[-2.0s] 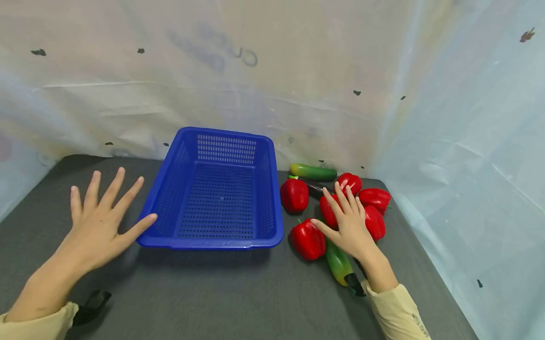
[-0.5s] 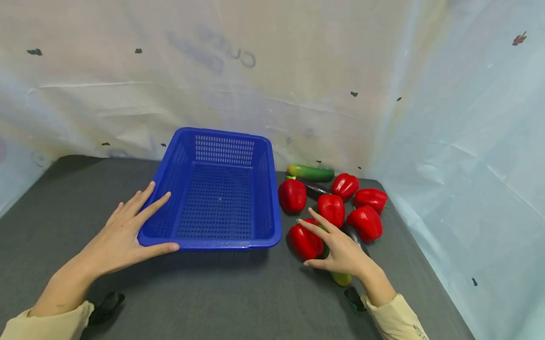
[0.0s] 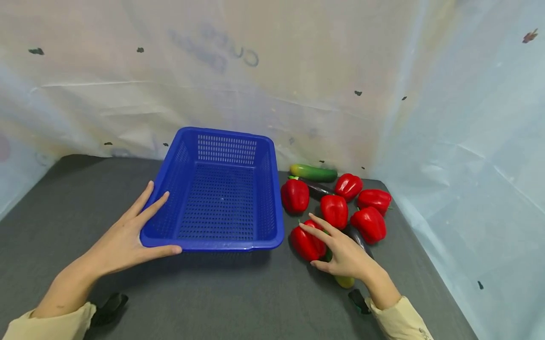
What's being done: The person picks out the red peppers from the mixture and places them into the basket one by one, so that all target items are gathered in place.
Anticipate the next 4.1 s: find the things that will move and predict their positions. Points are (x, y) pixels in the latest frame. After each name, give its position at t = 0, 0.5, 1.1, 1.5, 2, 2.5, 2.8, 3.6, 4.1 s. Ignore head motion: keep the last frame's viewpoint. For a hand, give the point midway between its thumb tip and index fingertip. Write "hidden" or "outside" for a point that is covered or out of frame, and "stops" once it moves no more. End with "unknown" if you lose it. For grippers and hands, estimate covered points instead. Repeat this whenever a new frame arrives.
red bell pepper: (308, 242) (306, 232) (304, 216) (304, 205) (292, 192) (274, 182) (263, 175) (239, 157) (229, 150)
right hand: (301, 247) (300, 238) (300, 223) (301, 213) (287, 201) (269, 189) (258, 181) (231, 159) (219, 150)

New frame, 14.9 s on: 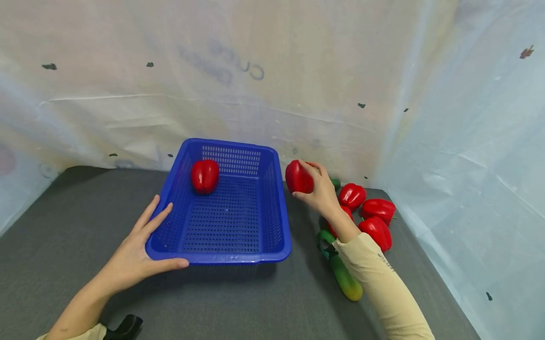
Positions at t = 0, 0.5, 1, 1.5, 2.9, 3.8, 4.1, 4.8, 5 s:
red bell pepper: (299, 178) (294, 167) (289, 160) (276, 152) (251, 167) (248, 177) stops
right hand: (291, 177) (286, 167) (280, 159) (268, 149) (244, 162) (240, 175) (240, 175) (242, 163) (241, 164)

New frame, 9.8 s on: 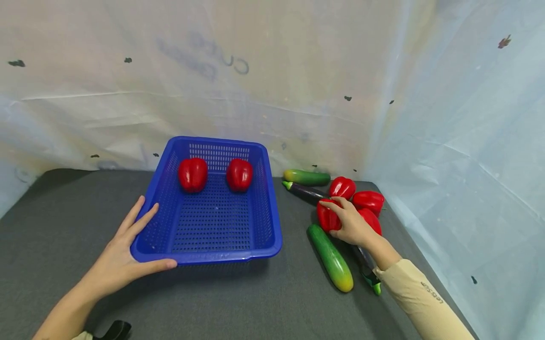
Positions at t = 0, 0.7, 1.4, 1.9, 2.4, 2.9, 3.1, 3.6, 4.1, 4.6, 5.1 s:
red bell pepper: (330, 215) (326, 206) (318, 204) (310, 198) (299, 193) (286, 185) (280, 183) (267, 179) (250, 178) (233, 176) (220, 174)
right hand: (321, 219) (319, 210) (312, 207) (304, 203) (294, 197) (281, 190) (275, 189) (260, 185) (243, 182) (226, 181) (209, 179)

